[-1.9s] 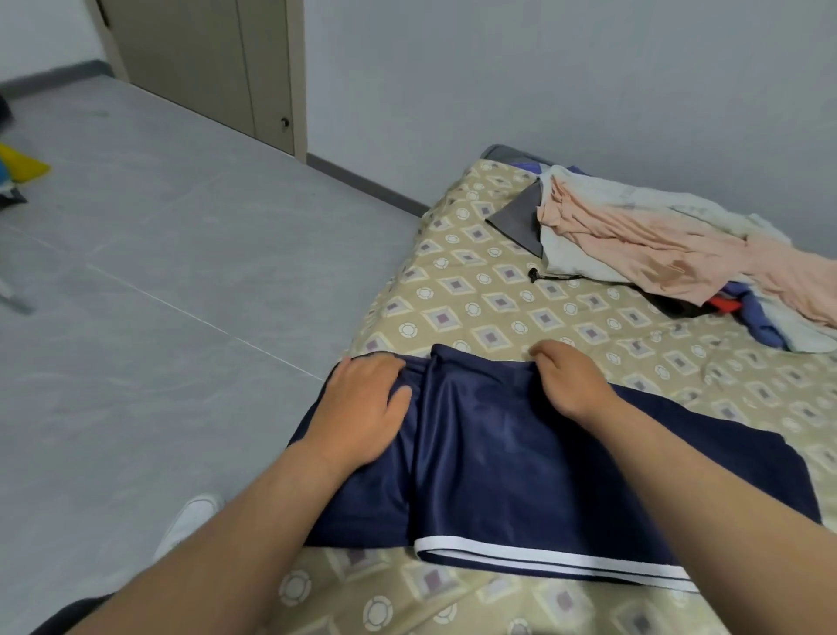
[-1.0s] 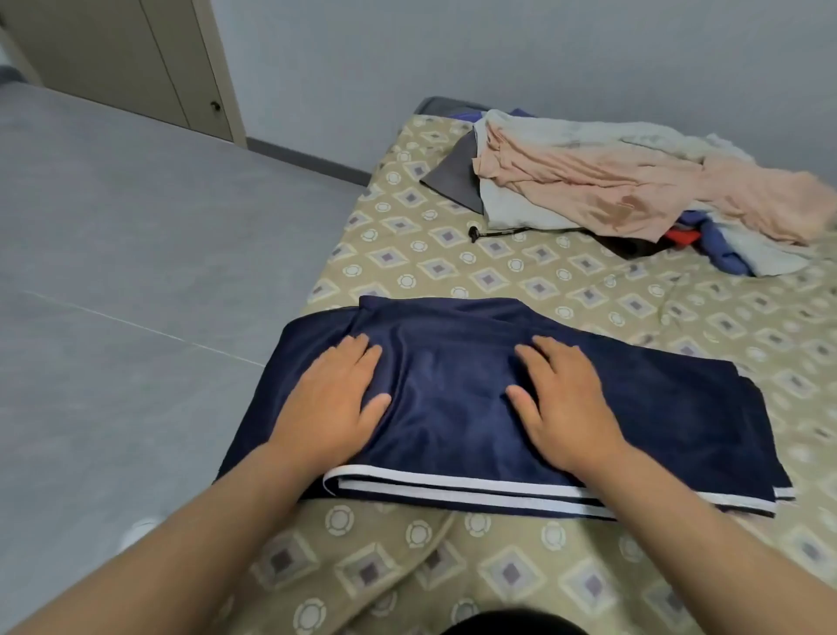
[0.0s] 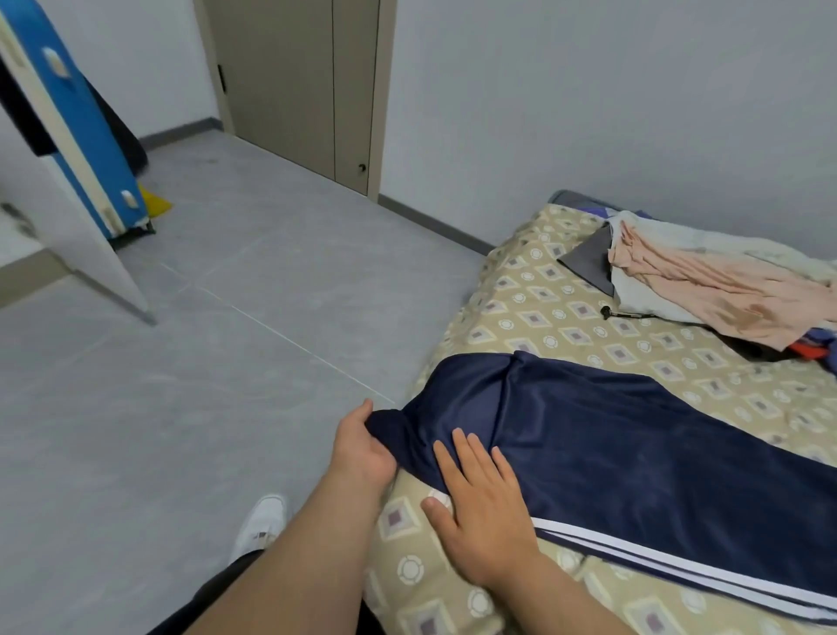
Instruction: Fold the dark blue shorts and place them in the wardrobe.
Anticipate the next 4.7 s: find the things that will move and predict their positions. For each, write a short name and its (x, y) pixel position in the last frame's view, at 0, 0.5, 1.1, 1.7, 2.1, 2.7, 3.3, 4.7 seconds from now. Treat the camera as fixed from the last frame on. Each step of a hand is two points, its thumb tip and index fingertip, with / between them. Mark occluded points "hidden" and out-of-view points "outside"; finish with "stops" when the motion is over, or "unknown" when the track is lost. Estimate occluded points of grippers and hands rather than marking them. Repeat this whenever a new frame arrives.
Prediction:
dark blue pants with white stripes: (608, 458) (555, 433) (638, 461) (629, 461) (637, 464) (676, 482) (653, 477) (578, 517)
left hand: (376, 402)/(405, 413) (308, 324)/(321, 308) (515, 454)/(561, 430) (466, 481)/(496, 460) (514, 492)/(522, 475) (576, 526)/(544, 499) (489, 444)/(497, 443) (543, 414)/(560, 441)
right hand: (427, 495)/(438, 440) (435, 481)/(438, 430) (562, 382)/(554, 407) (692, 492)/(690, 481) (752, 491)/(765, 500) outside outside/(833, 554) (644, 459)/(633, 425)

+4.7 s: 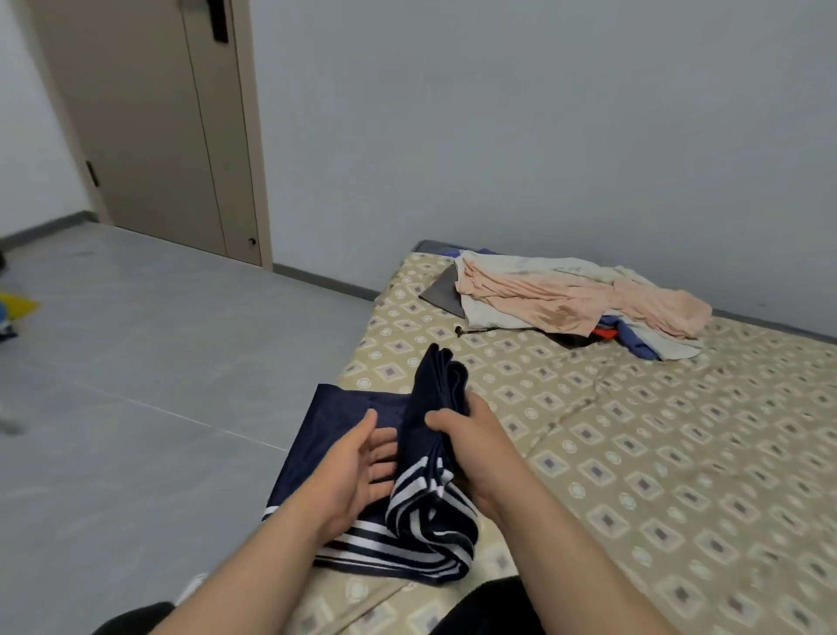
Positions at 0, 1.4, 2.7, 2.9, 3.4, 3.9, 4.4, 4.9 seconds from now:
dark blue pants with white stripes: (399, 478) (368, 479) (365, 510) (365, 510) (367, 515) (367, 518) (353, 457) (346, 405)
left hand: (376, 411)/(404, 433) (322, 472)/(308, 473) (378, 567)/(342, 459) (381, 560)/(343, 457) (327, 488)/(301, 502) (311, 496)/(308, 487) (300, 430)/(298, 422) (298, 395)/(302, 385)
right hand: (427, 420)/(427, 400) (403, 495)/(416, 479) (390, 509)/(405, 460) (385, 496)/(414, 453) (423, 485)/(444, 487) (417, 479)/(422, 476) (402, 420)/(404, 415) (386, 377)/(386, 366)

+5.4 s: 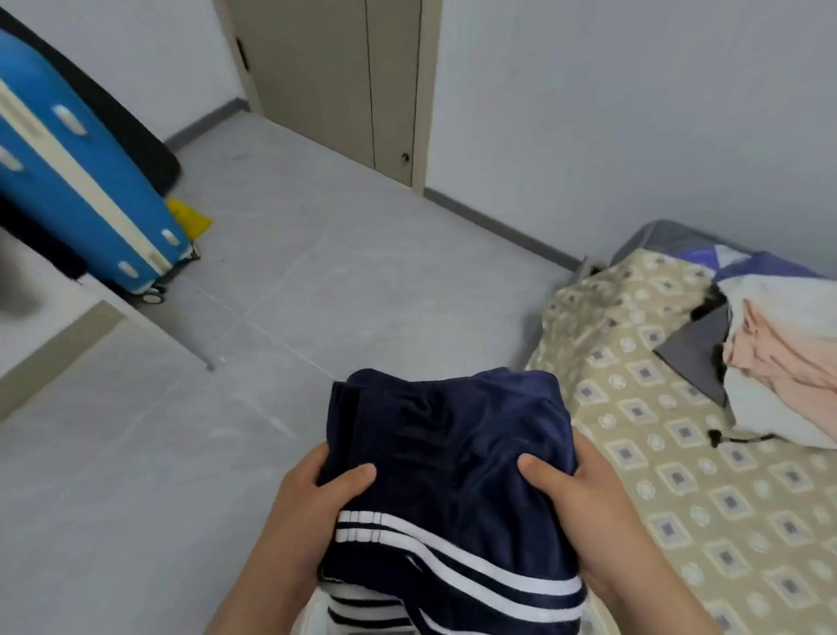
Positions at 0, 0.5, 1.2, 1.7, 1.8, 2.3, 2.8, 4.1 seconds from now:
dark blue pants with white stripes: (451, 498) outside hidden hidden hidden hidden hidden hidden
left hand: (370, 472)/(373, 445) outside unknown
right hand: (519, 461)/(515, 426) outside unknown

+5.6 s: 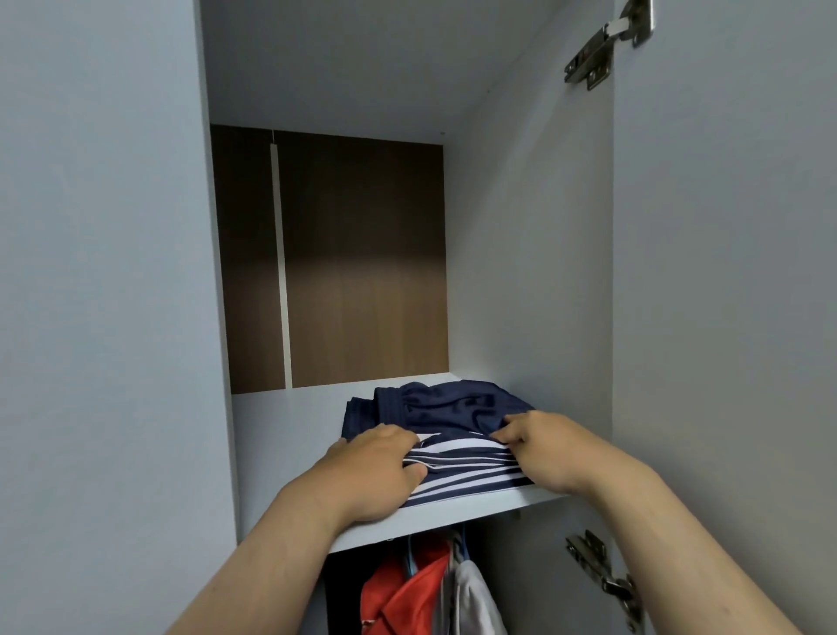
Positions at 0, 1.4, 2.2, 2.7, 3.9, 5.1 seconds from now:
dark blue pants with white stripes: (447, 435) (416, 380) (412, 373) (419, 377) (371, 415) hidden
left hand: (424, 456)/(420, 431) (422, 406)/(390, 385) (411, 398)/(385, 379) (405, 402)/(378, 376) (427, 582)/(403, 539) unknown
right hand: (520, 441)/(487, 447) (443, 398)/(462, 372) (436, 392)/(451, 372) (454, 394)/(452, 364) (554, 575)/(542, 487) unknown

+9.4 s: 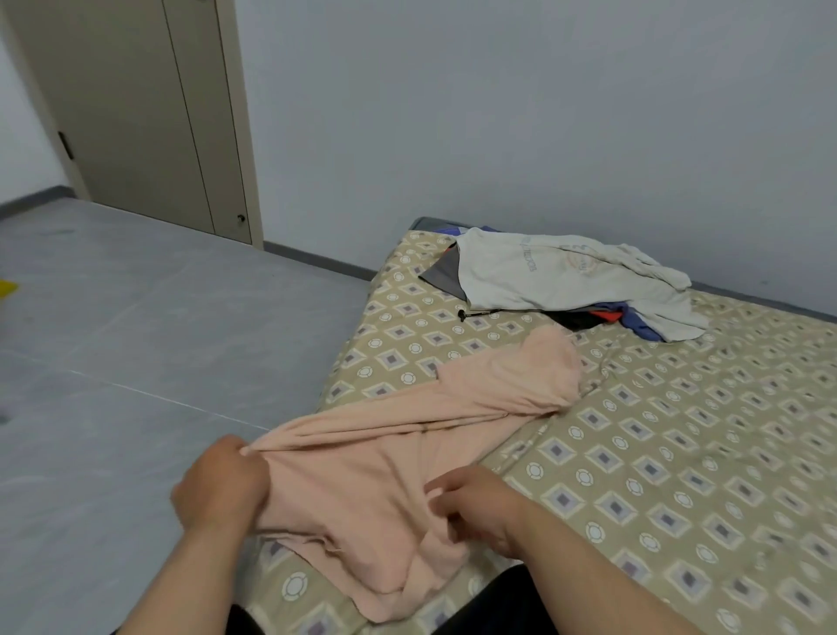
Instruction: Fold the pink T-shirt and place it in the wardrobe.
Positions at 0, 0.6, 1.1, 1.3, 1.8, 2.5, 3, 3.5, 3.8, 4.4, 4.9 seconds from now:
pink T-shirt: (405, 458) (411, 474) (389, 483) (380, 490) (379, 506) (369, 493) (373, 496) (367, 494) (377, 492) (423, 363) (642, 157)
left hand: (242, 455)/(244, 464) (386, 502)/(383, 462) (265, 453)/(257, 461) (320, 454)/(325, 409) (369, 461)/(379, 464) (215, 419)/(211, 395) (309, 415)/(295, 433) (289, 386)/(262, 412) (256, 430)/(249, 432) (130, 180)/(158, 167) outside
right hand: (435, 514)/(424, 500) (468, 473)/(480, 436) (476, 437)/(475, 452) (419, 476)/(424, 483) (447, 451)/(426, 427) (438, 428)/(429, 431) (444, 410)/(447, 413) (453, 424)/(447, 435) (484, 358)/(489, 392) (752, 10)/(710, 38) unknown

